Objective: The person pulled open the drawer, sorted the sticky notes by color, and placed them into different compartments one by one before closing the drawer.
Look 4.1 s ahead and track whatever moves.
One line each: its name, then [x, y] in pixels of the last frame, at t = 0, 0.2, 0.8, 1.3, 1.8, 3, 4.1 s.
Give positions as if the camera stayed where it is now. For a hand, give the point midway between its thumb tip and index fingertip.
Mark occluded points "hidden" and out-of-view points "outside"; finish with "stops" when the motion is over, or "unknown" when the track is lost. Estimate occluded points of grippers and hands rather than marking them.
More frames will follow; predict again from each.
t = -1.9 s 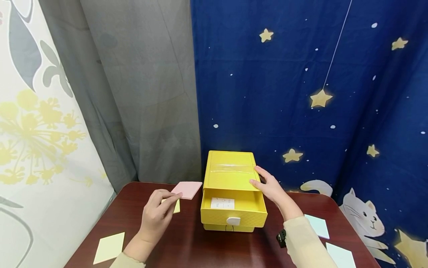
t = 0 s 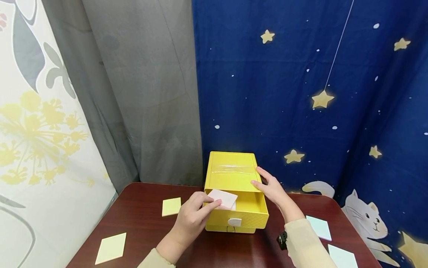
left hand: [214, 205] [217, 205] [220, 206] [222, 203] [222, 201] [221, 208] [216, 218]

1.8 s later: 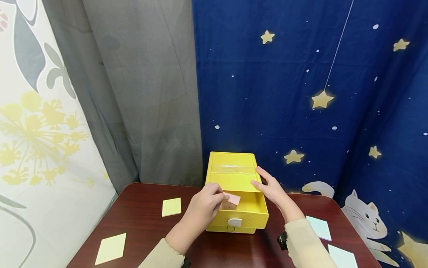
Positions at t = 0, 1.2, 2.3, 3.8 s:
yellow drawer with white tab: [235, 214] [235, 214] [235, 214] [234, 203]
left hand: [222, 201] [221, 208] [216, 218] [218, 208]

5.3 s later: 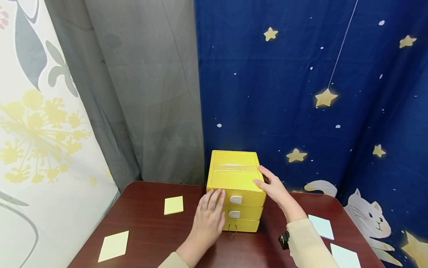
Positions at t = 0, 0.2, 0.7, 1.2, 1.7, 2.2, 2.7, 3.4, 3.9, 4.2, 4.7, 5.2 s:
yellow drawer with white tab: [234, 213] [234, 213] [234, 213] [234, 213] [236, 213] [236, 216] [236, 218] [236, 221] [236, 223] [235, 224] [235, 226] [236, 229]
left hand: [220, 203] [221, 206] [227, 215] [231, 217] [232, 215] [233, 220] [234, 224] [233, 228] [234, 231] [234, 233] [233, 237] [234, 240]

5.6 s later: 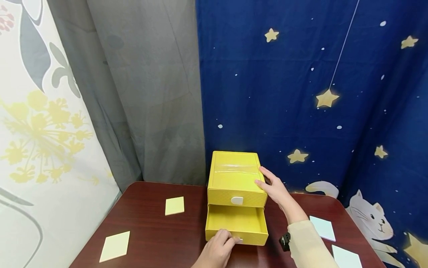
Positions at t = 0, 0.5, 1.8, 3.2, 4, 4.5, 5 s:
left hand: [235, 243] [235, 243] [233, 245] [158, 220] [119, 235] [107, 247] unknown

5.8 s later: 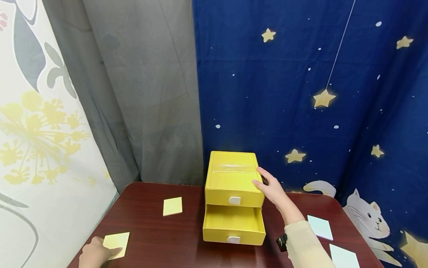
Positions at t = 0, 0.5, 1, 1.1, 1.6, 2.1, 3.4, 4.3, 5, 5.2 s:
yellow sticky note pad: [115, 246] [116, 241] [119, 231] [122, 231] [131, 223] [138, 217] [167, 212] [185, 212] [196, 215] [200, 216]
left hand: [107, 250] [105, 238] [110, 231] [112, 231] [122, 226] [128, 221] [157, 217] [171, 220] [185, 223] [190, 224]

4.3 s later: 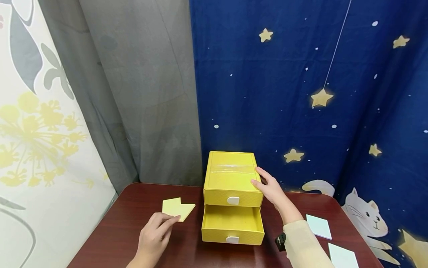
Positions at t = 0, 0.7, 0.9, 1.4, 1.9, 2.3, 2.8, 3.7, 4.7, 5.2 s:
yellow sticky note pad: [183, 212] [193, 215] [197, 216] [208, 218] [216, 217] [222, 216] [225, 216] [229, 218] [227, 221] [226, 224]
left hand: [169, 221] [184, 224] [188, 225] [199, 226] [207, 224] [212, 221] [216, 219] [220, 217] [221, 221] [224, 222]

